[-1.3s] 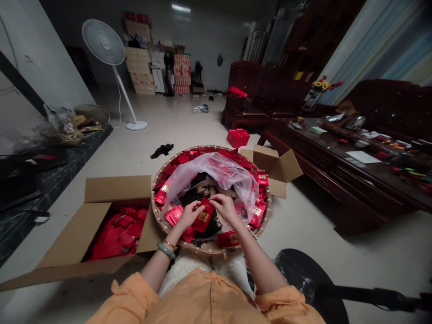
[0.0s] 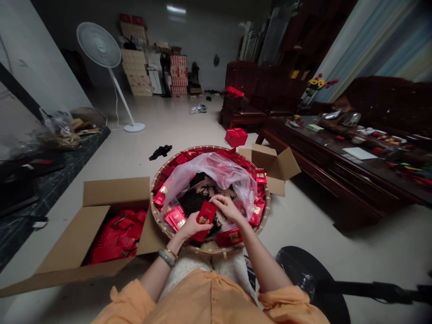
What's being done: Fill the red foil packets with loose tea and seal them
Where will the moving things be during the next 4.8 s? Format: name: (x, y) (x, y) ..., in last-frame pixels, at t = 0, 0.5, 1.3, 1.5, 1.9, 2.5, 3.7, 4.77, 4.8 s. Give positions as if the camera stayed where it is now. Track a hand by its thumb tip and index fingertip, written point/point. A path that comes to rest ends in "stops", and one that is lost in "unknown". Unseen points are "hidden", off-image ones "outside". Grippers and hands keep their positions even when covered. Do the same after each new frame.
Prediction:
black corded handheld heat sealer: (231, 214) (231, 214) (231, 214) (231, 214) hidden hidden hidden (225, 208) (225, 207)
left hand: (213, 227)/(209, 219) (211, 239)/(213, 221) (207, 230)/(206, 220) (206, 227)/(205, 216) (207, 223)/(202, 214) (210, 228)/(207, 217) (212, 222)/(209, 216) (206, 218)/(203, 212) (206, 218)/(203, 212)
right hand: (212, 200)/(210, 203) (219, 221)/(213, 224) (213, 212)/(209, 212) (214, 202)/(211, 200) (207, 211)/(205, 209) (212, 215)/(210, 216) (213, 196)/(217, 202) (223, 211)/(224, 202) (222, 210)/(223, 201)

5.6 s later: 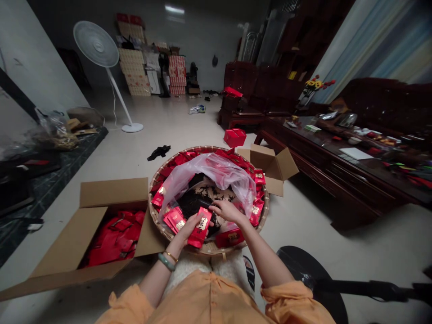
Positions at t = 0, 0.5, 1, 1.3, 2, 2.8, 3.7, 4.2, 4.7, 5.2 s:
red foil packet with gold label: (200, 227) (200, 228) (199, 228) (199, 228) (199, 230) (197, 229) (198, 233) (203, 237) (251, 168) hidden
black corded handheld heat sealer: (216, 211) (216, 213) (216, 211) (216, 211) (217, 213) (217, 208) (232, 215) stops
left hand: (203, 213)/(209, 218) (209, 225)/(207, 219) (208, 225)/(206, 218) (209, 226)/(207, 218) (209, 227)/(207, 221) (202, 210)/(204, 213) (202, 210)/(201, 216) (203, 211)/(205, 216) (181, 221)/(179, 210) (178, 224)/(176, 208)
right hand: (210, 207)/(212, 210) (209, 209)/(212, 211) (210, 207)/(212, 212) (210, 210)/(213, 213) (210, 212)/(214, 217) (213, 208)/(214, 210) (201, 211)/(205, 216) (206, 213)/(209, 214) (246, 180)/(248, 180) (209, 211)/(207, 210)

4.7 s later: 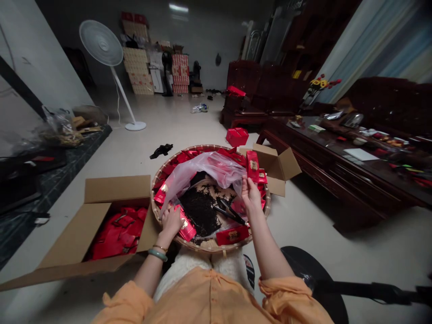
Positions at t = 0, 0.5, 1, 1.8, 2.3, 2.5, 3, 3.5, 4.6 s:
red foil packet with gold label: (184, 226) (186, 227) (192, 224) (196, 228) (201, 231) (201, 222) (199, 223) (200, 224) (201, 213)
left hand: (182, 219)/(180, 208) (179, 221)/(178, 205) (185, 209)/(188, 196) (191, 210)/(190, 192) (196, 218)/(194, 199) (200, 222)/(201, 211) (199, 215)/(201, 212) (200, 216)/(201, 215) (192, 207)/(190, 209)
right hand: (248, 179)/(250, 179) (210, 208)/(209, 208) (194, 221)/(192, 214) (200, 219)/(195, 214) (201, 220)/(204, 220) (207, 208)/(208, 211) (206, 210)/(205, 213) (207, 212)/(205, 217) (212, 214)/(205, 213)

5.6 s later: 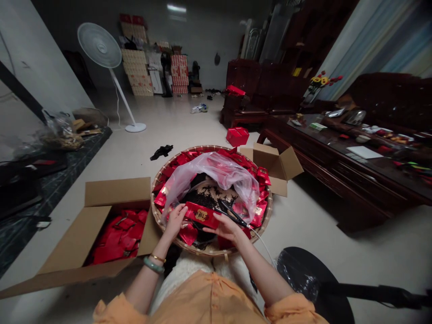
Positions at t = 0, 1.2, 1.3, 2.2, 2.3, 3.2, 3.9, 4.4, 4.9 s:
red foil packet with gold label: (201, 216) (201, 222) (201, 221) (185, 213) (185, 213) (188, 214) (195, 212) (204, 209) (202, 209)
handful of dark loose tea: hidden hidden hidden hidden hidden (210, 212) (216, 201) (215, 196) hidden
left hand: (189, 207)/(189, 207) (196, 229)/(201, 214) (196, 229)/(201, 214) (188, 217)/(183, 207) (189, 216)/(182, 207) (192, 217)/(185, 207) (199, 217)/(194, 206) (206, 214)/(204, 202) (206, 214)/(203, 201)
right hand: (214, 213)/(207, 212) (206, 210)/(195, 221) (206, 210)/(196, 222) (198, 224)/(201, 199) (198, 224)/(199, 202) (210, 206)/(211, 203) (220, 194)/(216, 195) (226, 185)/(215, 187) (219, 187)/(204, 188)

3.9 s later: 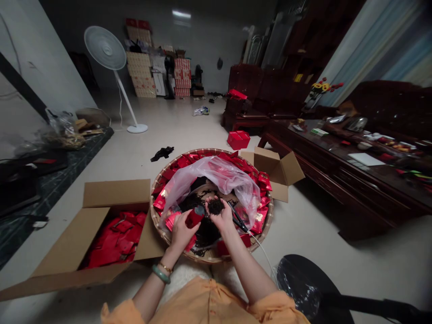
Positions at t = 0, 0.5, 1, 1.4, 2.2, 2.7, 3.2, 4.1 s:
red foil packet with gold label: (194, 217) (204, 213) (201, 214) (200, 214) (187, 215) (182, 215) (188, 217) (198, 213)
left hand: (197, 222)/(193, 211) (205, 218)/(203, 206) (205, 218)/(202, 206) (205, 217)/(198, 205) (194, 214)/(185, 204) (188, 214)/(178, 205) (193, 216)/(185, 206) (203, 216)/(196, 204)
right hand: (220, 199)/(216, 199) (226, 190)/(215, 191) (219, 192)/(203, 192) (221, 193)/(213, 191) (213, 220)/(210, 212) (213, 219)/(209, 213) (214, 210)/(210, 207) (208, 203)/(201, 197)

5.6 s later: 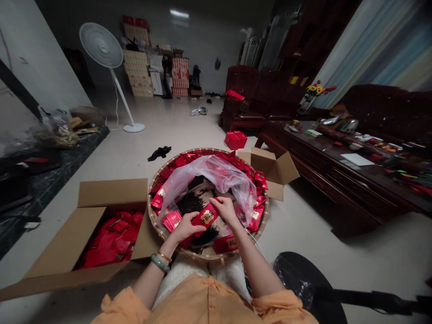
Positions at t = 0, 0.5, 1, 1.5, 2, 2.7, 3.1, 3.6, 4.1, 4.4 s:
red foil packet with gold label: (204, 219) (204, 226) (208, 228) (204, 233) (203, 235) (200, 231) stops
black corded handheld heat sealer: (231, 216) (231, 216) (231, 216) (231, 216) (231, 216) (216, 209) (212, 214) stops
left hand: (206, 229)/(206, 218) (208, 219)/(210, 214) (206, 219)/(204, 222) (209, 220)/(207, 215) (213, 231)/(211, 226) (210, 225)/(208, 221) (212, 227)/(210, 223) (198, 210)/(210, 224) stops
right hand: (211, 199)/(216, 208) (204, 206)/(208, 205) (207, 201)/(214, 209) (203, 205)/(207, 211) (204, 205)/(209, 211) (210, 206)/(211, 208) (202, 214)/(208, 216) (204, 210)/(210, 215) (211, 206)/(214, 213) (207, 210)/(212, 216)

